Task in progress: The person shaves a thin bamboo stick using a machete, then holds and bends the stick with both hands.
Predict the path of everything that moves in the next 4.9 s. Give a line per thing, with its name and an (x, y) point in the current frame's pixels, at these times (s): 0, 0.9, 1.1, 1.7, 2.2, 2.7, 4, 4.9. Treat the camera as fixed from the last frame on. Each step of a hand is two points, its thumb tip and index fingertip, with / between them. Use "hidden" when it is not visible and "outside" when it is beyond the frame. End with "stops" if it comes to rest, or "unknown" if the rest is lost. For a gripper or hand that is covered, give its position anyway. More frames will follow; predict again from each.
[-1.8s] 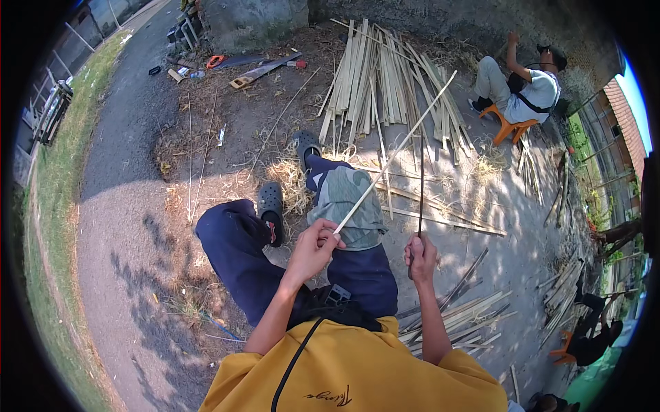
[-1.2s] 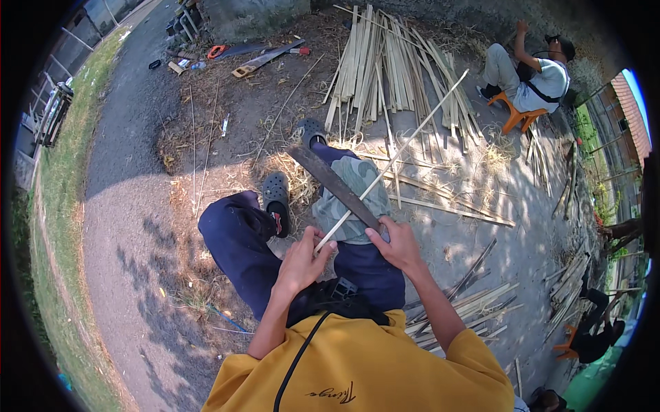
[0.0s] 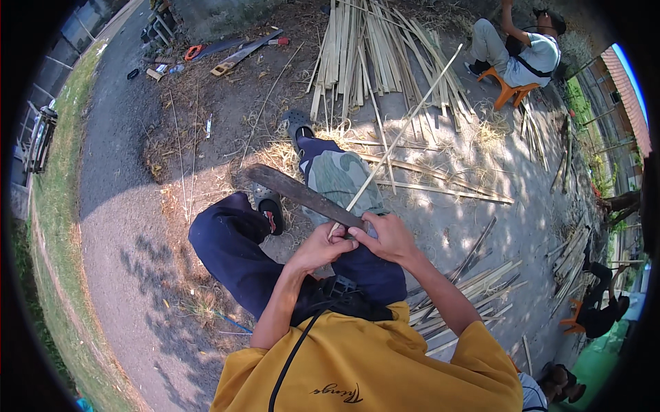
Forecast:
thin bamboo stick: (393, 145) (378, 140) (379, 136) (381, 134) (381, 132) (380, 133) (379, 156) (371, 174)
machete: (312, 201) (307, 201) (307, 200) (307, 198) (305, 203) (300, 199) (311, 192) (327, 178)
left hand: (356, 239)/(352, 236) (319, 215)/(334, 240) (328, 217)/(332, 238) (336, 220)/(336, 241) (333, 224)/(333, 245) (333, 219)/(333, 241) (326, 244)/(325, 265) (310, 264)/(308, 285)
right hand: (352, 230)/(363, 221) (346, 230)/(359, 221) (346, 230)/(358, 221) (347, 230)/(359, 220) (344, 232)/(357, 221) (343, 231)/(355, 221) (349, 225)/(360, 218) (356, 212)/(366, 212)

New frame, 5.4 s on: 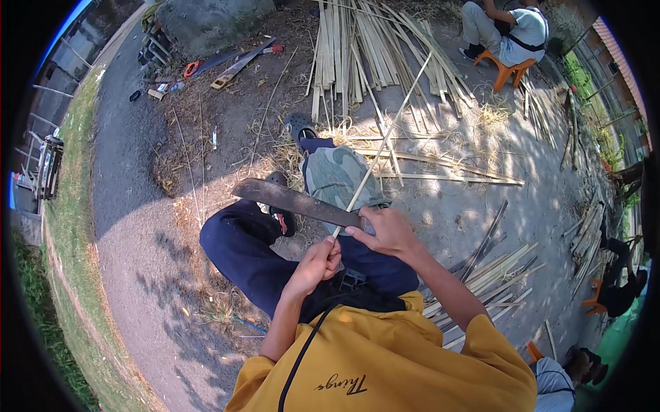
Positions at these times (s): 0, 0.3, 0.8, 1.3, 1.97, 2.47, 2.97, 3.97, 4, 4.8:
thin bamboo stick: (381, 148) (383, 141) (381, 144) (376, 135) (382, 127) (375, 142) (377, 140) (383, 132) (381, 133) (373, 178)
machete: (304, 205) (303, 206) (314, 190) (307, 195) (306, 206) (307, 202) (307, 203) (309, 205) (308, 204) (322, 176)
left hand: (331, 234)/(328, 255) (339, 225)/(339, 246) (338, 233)/(341, 254) (336, 238)/(340, 255) (340, 234)/(342, 243) (341, 241)/(341, 249) (340, 242)/(343, 253) (342, 224)/(339, 240) (342, 223)/(339, 239) (316, 274)/(315, 293)
right hand: (348, 228)/(365, 218) (348, 229)/(365, 219) (353, 219)/(366, 212) (347, 220)/(361, 215) (347, 223)/(362, 219) (351, 222)/(363, 214) (352, 225)/(365, 216) (353, 229)/(365, 219) (353, 228)/(365, 218) (361, 209)/(374, 210)

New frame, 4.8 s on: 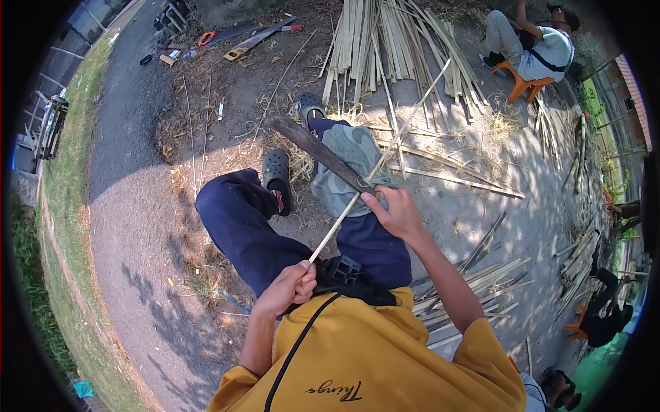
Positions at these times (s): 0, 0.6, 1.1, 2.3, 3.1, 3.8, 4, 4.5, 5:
thin bamboo stick: (379, 165) (382, 167) (401, 133) (386, 99) (384, 119) (395, 107) (380, 137) (390, 114) (392, 118)
machete: (327, 157) (325, 166) (319, 177) (308, 160) (334, 136) (321, 157) (325, 150) (299, 180) (302, 179)
left hand: (309, 257)/(306, 276) (303, 246)/(295, 245) (327, 224)/(329, 231) (342, 186)/(348, 190) (326, 220)/(330, 226) (341, 194)/(343, 202) (324, 231)/(325, 239) (334, 205)/(336, 211) (332, 212)/(334, 220)
right hand: (363, 195)/(375, 198) (356, 208)/(372, 200) (352, 225)/(369, 210) (353, 184)/(373, 170) (363, 180)/(386, 162) (361, 192)/(379, 187) (366, 191)/(381, 185) (350, 206)/(366, 192) (353, 204)/(369, 190)

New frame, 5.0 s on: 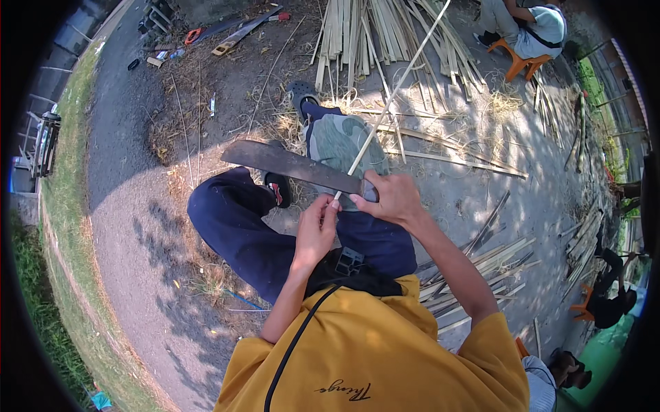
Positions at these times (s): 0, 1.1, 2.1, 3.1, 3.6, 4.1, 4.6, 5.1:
thin bamboo stick: (391, 100) (383, 111) (371, 139) (389, 102) (378, 97) (374, 121) (376, 96) (386, 99)
machete: (300, 168) (299, 164) (319, 141) (306, 157) (299, 173) (313, 142) (299, 164) (303, 166)
left hand: (333, 200)/(335, 209) (324, 216)/(324, 222) (306, 258)/(307, 266) (338, 208)/(346, 215) (342, 191)/(351, 203) (327, 234)/(333, 247) (341, 184)/(349, 196) (345, 185)/(359, 197)
right hand: (354, 191)/(370, 176) (350, 196)/(367, 181) (362, 180)/(375, 165) (356, 190)/(372, 175) (355, 197)/(370, 178) (357, 179)/(372, 170) (356, 192)/(370, 178) (360, 192)/(374, 179)

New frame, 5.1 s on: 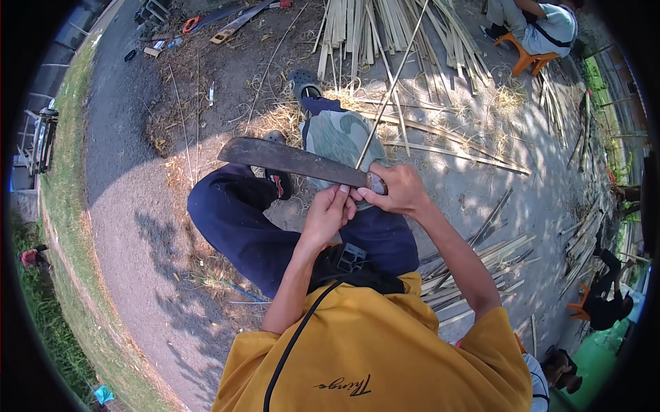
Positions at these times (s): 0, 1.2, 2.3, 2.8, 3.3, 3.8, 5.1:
thin bamboo stick: (389, 94) (372, 134) (370, 147) (377, 113) (364, 131) (362, 138) (365, 149)
machete: (302, 163) (314, 136) (314, 139) (300, 157) (307, 143) (309, 140) (319, 133)
left hand: (346, 182)/(360, 195) (310, 251)/(312, 254) (333, 207)/(337, 232) (340, 177)/(347, 199) (341, 185)/(338, 207) (331, 204)/(329, 227) (324, 219)/(319, 243)
right hand: (362, 190)/(375, 176) (357, 176)/(371, 172) (359, 180)/(373, 169) (357, 188)/(373, 175) (357, 178)/(371, 170) stops

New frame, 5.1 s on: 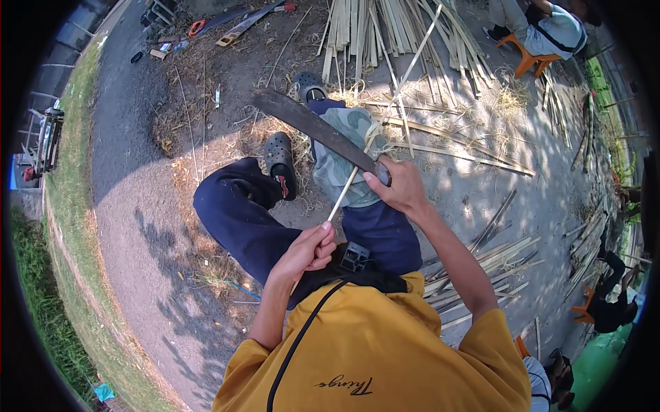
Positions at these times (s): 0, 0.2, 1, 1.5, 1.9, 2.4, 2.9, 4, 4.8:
thin bamboo stick: (368, 147) (368, 134) (364, 157) (366, 138) (366, 138) (366, 145) (365, 149) (350, 176) (400, 75)
machete: (323, 132) (302, 165) (333, 119) (320, 137) (314, 151) (324, 138) (335, 120) (329, 125) (307, 141)
left hand: (327, 216)/(323, 240) (336, 194)/(328, 219) (330, 224)/(323, 249) (334, 201)/(326, 225) (339, 200)/(331, 224) (339, 205)/(330, 229) (342, 204)/(334, 229) (329, 206)/(336, 215) (346, 167)/(347, 188)
right hand: (365, 175)/(380, 170) (359, 188)/(375, 174) (369, 163)/(384, 163) (362, 172)/(375, 168) (363, 176)/(378, 171) (368, 172)/(382, 166) (368, 166)/(382, 163) (364, 169)/(376, 158) (358, 170)/(377, 160)

